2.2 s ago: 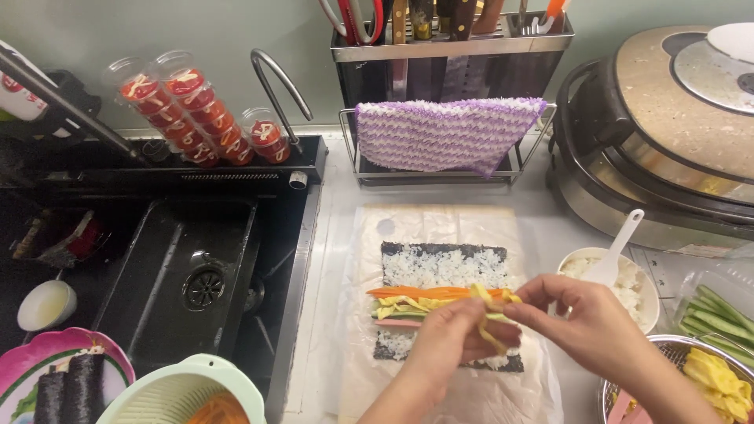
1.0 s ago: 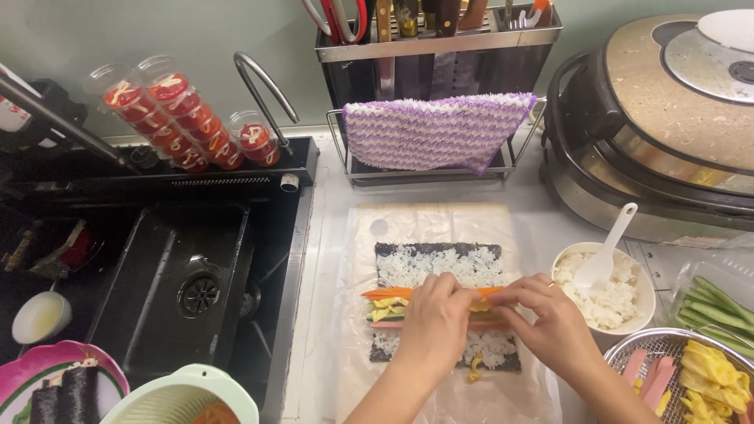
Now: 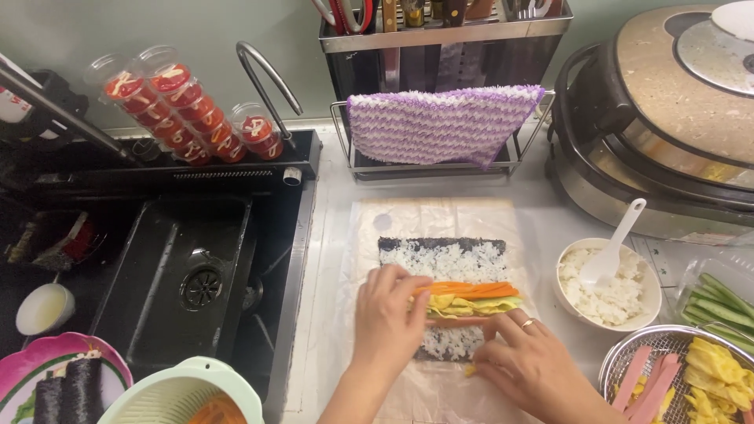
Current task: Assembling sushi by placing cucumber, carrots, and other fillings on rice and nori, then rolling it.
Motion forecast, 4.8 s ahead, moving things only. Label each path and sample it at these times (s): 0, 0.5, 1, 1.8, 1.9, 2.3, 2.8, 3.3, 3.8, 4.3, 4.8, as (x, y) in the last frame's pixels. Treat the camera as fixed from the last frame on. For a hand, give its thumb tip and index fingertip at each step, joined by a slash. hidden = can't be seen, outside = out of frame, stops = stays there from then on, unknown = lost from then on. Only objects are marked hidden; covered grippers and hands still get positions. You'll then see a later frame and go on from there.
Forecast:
nori and rice sushi roll: (445, 300) (445, 300) (445, 300) (445, 300) (445, 300) (445, 300) (446, 299) (445, 295) (445, 290) (443, 280) (445, 277)
yellow egg strips: (471, 306) (471, 306) (471, 306) (488, 306) (490, 305) (467, 305) (467, 305) (467, 305) (461, 300) (450, 292) hidden
small yellow egg piece: (470, 370) (471, 362) (506, 310) hidden hidden hidden hidden hidden hidden hidden hidden
left hand: (427, 294)/(429, 284) (404, 307)/(410, 289) (377, 316)/(381, 295) (484, 304)/(474, 307) (485, 304)/(477, 304) (406, 331)/(401, 327) (446, 363)/(436, 354) (456, 345)/(449, 331) (436, 322)/(438, 282) (428, 332)/(425, 280) (424, 294)/(433, 285)
right hand: (472, 366)/(480, 362) (480, 358)/(481, 353) (489, 317)/(495, 310) (504, 309)/(504, 297) (503, 313)/(505, 302) (485, 368)/(490, 359) (479, 351)/(472, 355) (477, 336)/(485, 332) (479, 340)/(475, 289) (485, 309)/(462, 278) (475, 290)/(469, 282)

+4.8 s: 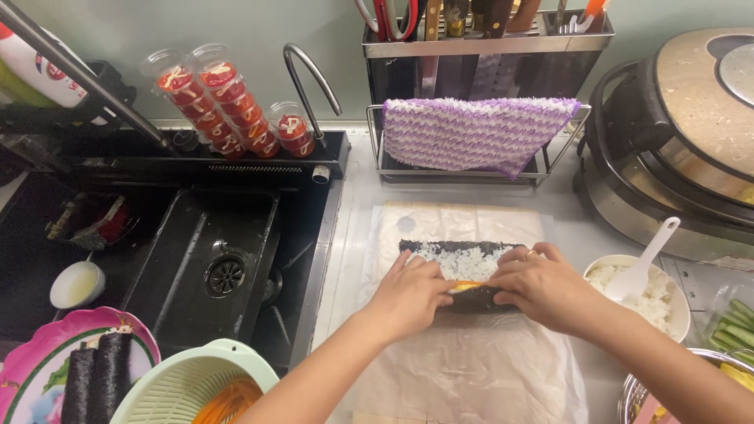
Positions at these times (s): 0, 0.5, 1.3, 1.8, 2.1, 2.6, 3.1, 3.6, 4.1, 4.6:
nori and rice sushi roll: (467, 281) (467, 277) (471, 276) (467, 272) (468, 277) (468, 277) (469, 275) (469, 275) (468, 266) (468, 269)
left hand: (445, 297)/(454, 288) (435, 268)/(446, 283) (445, 272)/(455, 272) (451, 293)/(463, 262) (461, 299)/(449, 258) (453, 304)/(444, 267) (478, 301)/(442, 258) (463, 302)/(452, 260) (463, 278)/(444, 256) (474, 284)/(453, 249)
right hand: (496, 296)/(490, 289) (488, 273)/(488, 274) (485, 268)/(489, 273) (484, 298)/(475, 264) (478, 305)/(490, 266) (489, 302)/(493, 266) (485, 293)/(498, 264) (474, 302)/(476, 263) (481, 276)/(476, 249) (481, 289)/(489, 251)

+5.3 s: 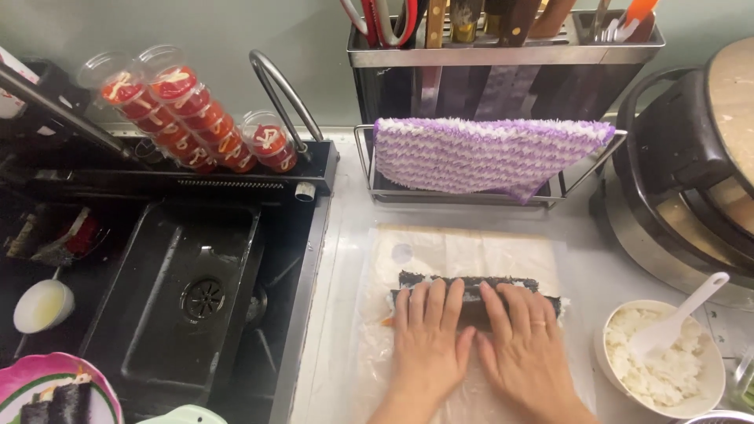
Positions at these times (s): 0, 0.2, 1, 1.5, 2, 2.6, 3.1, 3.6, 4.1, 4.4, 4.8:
nori and rice sushi roll: (474, 305) (476, 297) (485, 255) (468, 376) (465, 373) (465, 373) (468, 361) (470, 354) (465, 343) (463, 362) (469, 380)
translucent plastic sheet: (474, 347) (474, 347) (474, 347) (474, 347) (471, 340) (474, 319) (469, 304) (470, 300) (466, 298) (466, 302) (467, 309)
left hand: (470, 332)/(457, 284) (473, 317)/(456, 278) (450, 261)/(478, 232) (439, 391)/(448, 357) outside/(472, 398) (470, 423)/(461, 379) (468, 391)/(447, 344) (448, 369)/(448, 332) (467, 368)/(457, 322) (470, 416)/(462, 342) outside/(475, 393)
right hand: (482, 334)/(484, 288) (485, 321)/(485, 278) (513, 286)/(512, 237) (498, 406)/(481, 359) (505, 415)/(501, 404) outside (485, 386)/(497, 344) (504, 364)/(492, 332) (471, 363)/(466, 325) (501, 385)/(471, 344) (528, 370)/(537, 362)

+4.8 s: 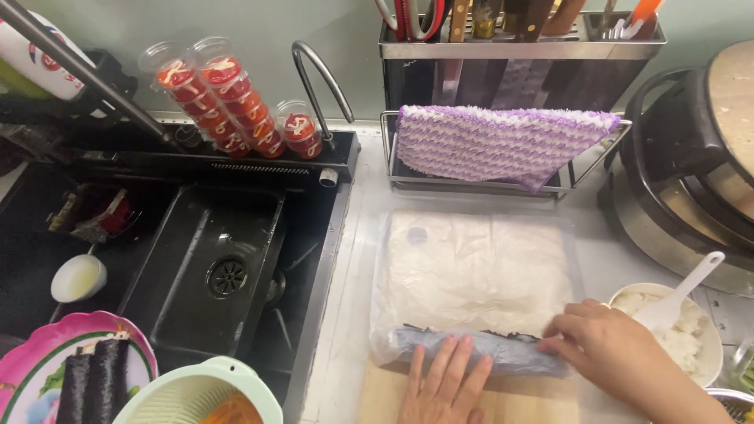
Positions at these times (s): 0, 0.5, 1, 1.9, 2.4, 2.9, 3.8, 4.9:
nori and rice sushi roll: (481, 351) (478, 327) (474, 336) (477, 307) (478, 304) (476, 294) (478, 270) (486, 259)
translucent plastic sheet: (479, 291) (480, 284) (477, 284) (478, 272) (481, 270) (480, 262) (480, 251) (484, 247)
left hand: (479, 403)/(486, 357) (488, 403)/(491, 336) (488, 391)/(486, 340) (479, 335)/(468, 287) (472, 329)/(464, 282) (457, 315)/(464, 277) (470, 289)/(463, 250) (473, 282)/(477, 243)
right hand: (537, 346)/(547, 341) (515, 319)/(520, 294) (443, 306)/(450, 315) (485, 331)/(490, 294) (480, 332)/(477, 289) (481, 320)/(477, 275) (474, 294)/(471, 252) (486, 279)/(490, 235)

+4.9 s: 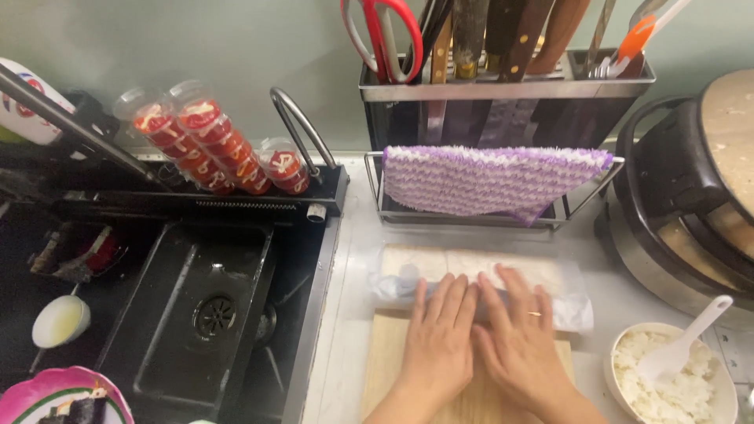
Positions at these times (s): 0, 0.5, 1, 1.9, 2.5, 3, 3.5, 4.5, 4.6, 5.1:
nori and rice sushi roll: (481, 302) (476, 305) (460, 353) (473, 374) (468, 349) (468, 304) (489, 315) (462, 346) (467, 342) (468, 370)
translucent plastic sheet: (478, 286) (481, 288) (477, 315) (475, 323) (479, 364) (480, 355) (474, 367) (479, 317) (482, 315) (486, 337)
left hand: (467, 326)/(470, 284) (480, 346)/(479, 293) (509, 374)/(482, 314) (432, 367)/(419, 321) (464, 403)/(464, 365) (474, 329)/(478, 280) (483, 345)/(494, 301) (392, 375)/(470, 284) (432, 330)/(475, 288) (456, 308)/(479, 286)
right hand: (481, 323)/(483, 276) (558, 398)/(554, 364) unknown

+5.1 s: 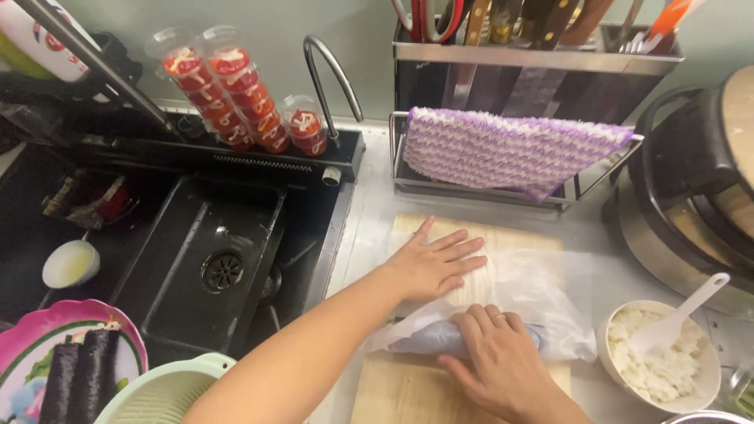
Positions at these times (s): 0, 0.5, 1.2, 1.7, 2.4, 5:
nori and rice sushi roll: (469, 338) (468, 336) (465, 331) (470, 323) (476, 306) (477, 293)
translucent plastic sheet: (489, 309) (484, 303) (485, 308) (486, 301) (485, 292) hidden
left hand: (461, 280)/(485, 262) (466, 365)/(463, 317) (479, 362)/(462, 308) (465, 353)/(471, 306) (463, 321)/(461, 282) (487, 312)/(485, 275)
right hand: (445, 359)/(454, 327) (475, 371)/(475, 323) (476, 363)/(479, 312) (493, 358)/(489, 312) (471, 330)/(476, 285) unknown

